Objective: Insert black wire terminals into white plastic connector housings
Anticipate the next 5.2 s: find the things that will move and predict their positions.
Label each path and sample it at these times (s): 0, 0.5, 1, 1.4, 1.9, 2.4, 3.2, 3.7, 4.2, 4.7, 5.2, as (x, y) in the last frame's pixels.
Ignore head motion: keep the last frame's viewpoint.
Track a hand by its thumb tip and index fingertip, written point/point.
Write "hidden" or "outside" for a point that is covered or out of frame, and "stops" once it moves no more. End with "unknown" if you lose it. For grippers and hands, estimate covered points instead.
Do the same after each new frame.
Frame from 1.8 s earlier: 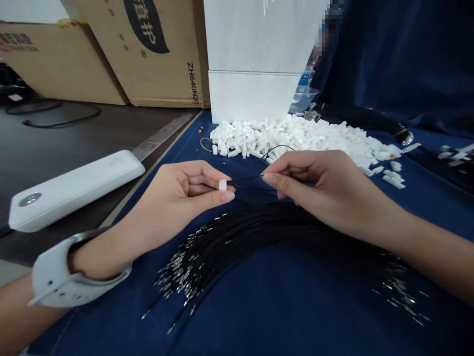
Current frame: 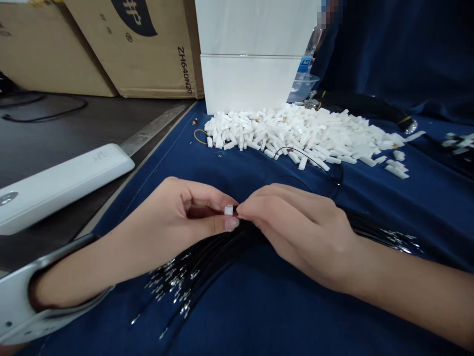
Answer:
white plastic connector housing: (229, 211) (219, 187) (216, 186) (213, 183) (217, 190) (231, 208) (218, 187) (216, 190) (216, 190) (210, 184) (210, 186)
black wire with metal terminals: hidden hidden (291, 198) (286, 194) (284, 197) (243, 208) hidden hidden hidden hidden hidden
black wire with metal terminals: hidden hidden hidden hidden hidden hidden hidden (241, 211) (240, 213) (252, 192) (252, 193)
left hand: (240, 221)/(248, 221) (232, 195)/(232, 187) (228, 194)/(229, 185) (225, 190)/(226, 181) (231, 198)/(234, 189) (241, 217)/(252, 211) (229, 194)/(230, 189) (225, 190)/(228, 184) (225, 188)/(230, 185) (219, 183)/(223, 177) (224, 182)/(224, 178)
right hand: (254, 214)/(243, 231) (242, 247)/(228, 252) (278, 197)/(272, 206) (276, 190)/(270, 198) (273, 194)/(266, 202) (255, 210)/(248, 217) (236, 239)/(234, 242) (259, 211)/(250, 219) (256, 214)/(248, 219) (273, 192)/(271, 206) (268, 194)/(264, 198)

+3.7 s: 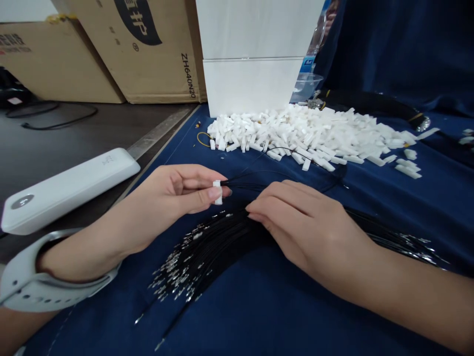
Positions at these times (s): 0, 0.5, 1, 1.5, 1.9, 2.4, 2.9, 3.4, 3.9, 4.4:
black wire with metal terminals: (243, 213) (241, 215) (254, 194) (254, 195) (253, 196) (253, 197) (240, 206) hidden hidden hidden
left hand: (227, 191)/(230, 186) (227, 190)/(231, 186) (221, 185)/(225, 179) (226, 184)/(226, 180) (223, 184)/(222, 181) (227, 184)/(225, 181) (235, 197)/(237, 194) (234, 189)/(231, 187) (225, 183)/(224, 187) (228, 185)/(224, 185)
right hand: (260, 213)/(252, 221) (258, 215)/(250, 221) (275, 194)/(273, 207) (270, 196)/(266, 199) (270, 199)/(267, 203) (269, 199)/(268, 205) (253, 208)/(249, 217) (246, 224)/(243, 229) (255, 222)/(255, 244) (268, 191)/(265, 199)

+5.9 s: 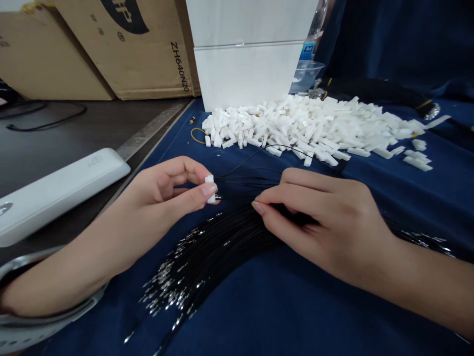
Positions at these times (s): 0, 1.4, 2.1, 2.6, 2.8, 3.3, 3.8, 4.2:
white plastic connector housing: (210, 189) (220, 202) (212, 190) stops
black wire with metal terminals: (249, 201) (232, 213) hidden hidden hidden hidden hidden hidden
left hand: (217, 187)/(213, 186) (227, 199)/(220, 205) (224, 185)/(215, 190) (219, 185)/(215, 186) (220, 184)/(215, 188) (220, 187)/(214, 188) (220, 184)/(212, 188) (220, 189)/(213, 189)
right hand: (261, 200)/(257, 208) (243, 210)/(246, 231) (247, 256)/(235, 267) (269, 201)/(260, 212) (267, 201)/(262, 213) (264, 207)/(260, 219) stops

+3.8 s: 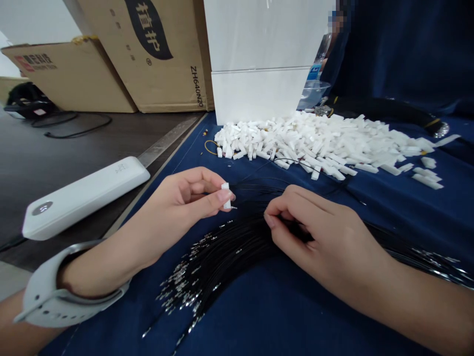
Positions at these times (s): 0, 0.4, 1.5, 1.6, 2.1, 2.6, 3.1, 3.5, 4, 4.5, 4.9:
white plastic connector housing: (226, 196) (226, 197) (246, 202) (277, 147) hidden hidden hidden hidden hidden hidden hidden
white plastic connector housing: hidden hidden hidden hidden hidden hidden hidden (221, 186) (220, 196) (224, 196) (224, 198)
left hand: (234, 192)/(227, 195) (235, 197)/(228, 197) (248, 204)/(246, 189) (261, 236)/(264, 179) (272, 297)/(307, 239) (265, 303)/(285, 227) (245, 221)/(253, 198) (229, 185)/(231, 178) (221, 193)/(230, 187) (230, 196)/(228, 195) (229, 197)/(228, 195)
right hand: (277, 215)/(271, 227) (277, 215)/(273, 227) (281, 189)/(276, 174) (301, 159)/(300, 163) unknown

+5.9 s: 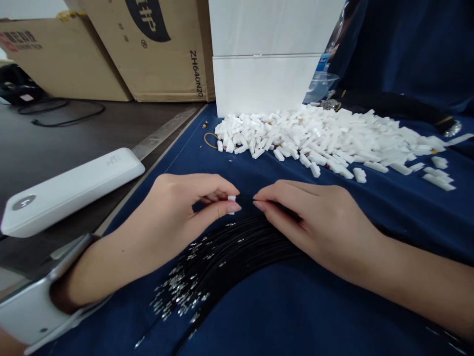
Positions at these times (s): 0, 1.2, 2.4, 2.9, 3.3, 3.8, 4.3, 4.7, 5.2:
white plastic connector housing: (232, 204) (237, 210) (236, 208) (235, 207) (236, 207) (240, 208) (238, 202) (227, 196) (230, 199)
black wire with metal terminals: (281, 205) (279, 206) (279, 203) (277, 206) (277, 207) (273, 208) (279, 200) (296, 196) (268, 188)
black wire with metal terminals: hidden hidden hidden hidden hidden hidden hidden (240, 243) (253, 208)
left hand: (238, 206)/(240, 207) (240, 209)/(246, 213) (240, 210)/(246, 209) (238, 211)/(249, 211) (239, 211)/(248, 211) (245, 210)/(254, 214) (243, 202)/(246, 201) (235, 195)/(236, 192) (236, 197)/(241, 195)
right hand: (265, 202)/(256, 208) (257, 203)/(256, 214) (258, 201)/(260, 211) (257, 203)/(258, 213) (258, 206)/(259, 216) (257, 204)/(257, 213) (263, 198)/(258, 205) (246, 235)/(248, 250) (263, 209)/(255, 218)

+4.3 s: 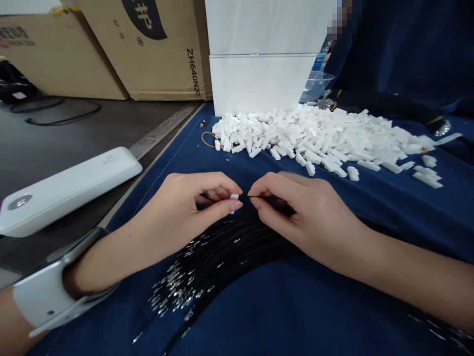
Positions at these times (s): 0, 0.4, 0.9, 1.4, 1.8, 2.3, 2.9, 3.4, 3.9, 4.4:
white plastic connector housing: (234, 201) (223, 195) (226, 198) (234, 208) (236, 210) (240, 218) (224, 191) (225, 192) (223, 195) (221, 190)
black wire with metal terminals: (274, 199) (290, 195) (263, 187) hidden hidden hidden hidden hidden hidden hidden
black wire with metal terminals: hidden (236, 240) (248, 207) (282, 207) (282, 210) (278, 217) hidden hidden hidden hidden
black wire with metal terminals: hidden hidden hidden hidden hidden hidden hidden (235, 246) (272, 223) (284, 193)
left hand: (239, 200)/(242, 200) (232, 194)/(232, 192) (232, 196)/(237, 194) (240, 209)/(245, 209) (243, 211)/(250, 212) (242, 216)/(249, 219) (229, 189)/(234, 188) (232, 188)/(235, 186) (230, 189)/(232, 187) (226, 187)/(230, 184)
right hand: (259, 197)/(253, 203) (242, 233)/(244, 248) (258, 207)/(251, 216) (274, 207)/(271, 214) (271, 209)/(268, 216) (269, 218)/(272, 230) (248, 238)/(244, 247) (246, 235)/(241, 248) (259, 219)/(257, 228) (268, 194)/(261, 200)

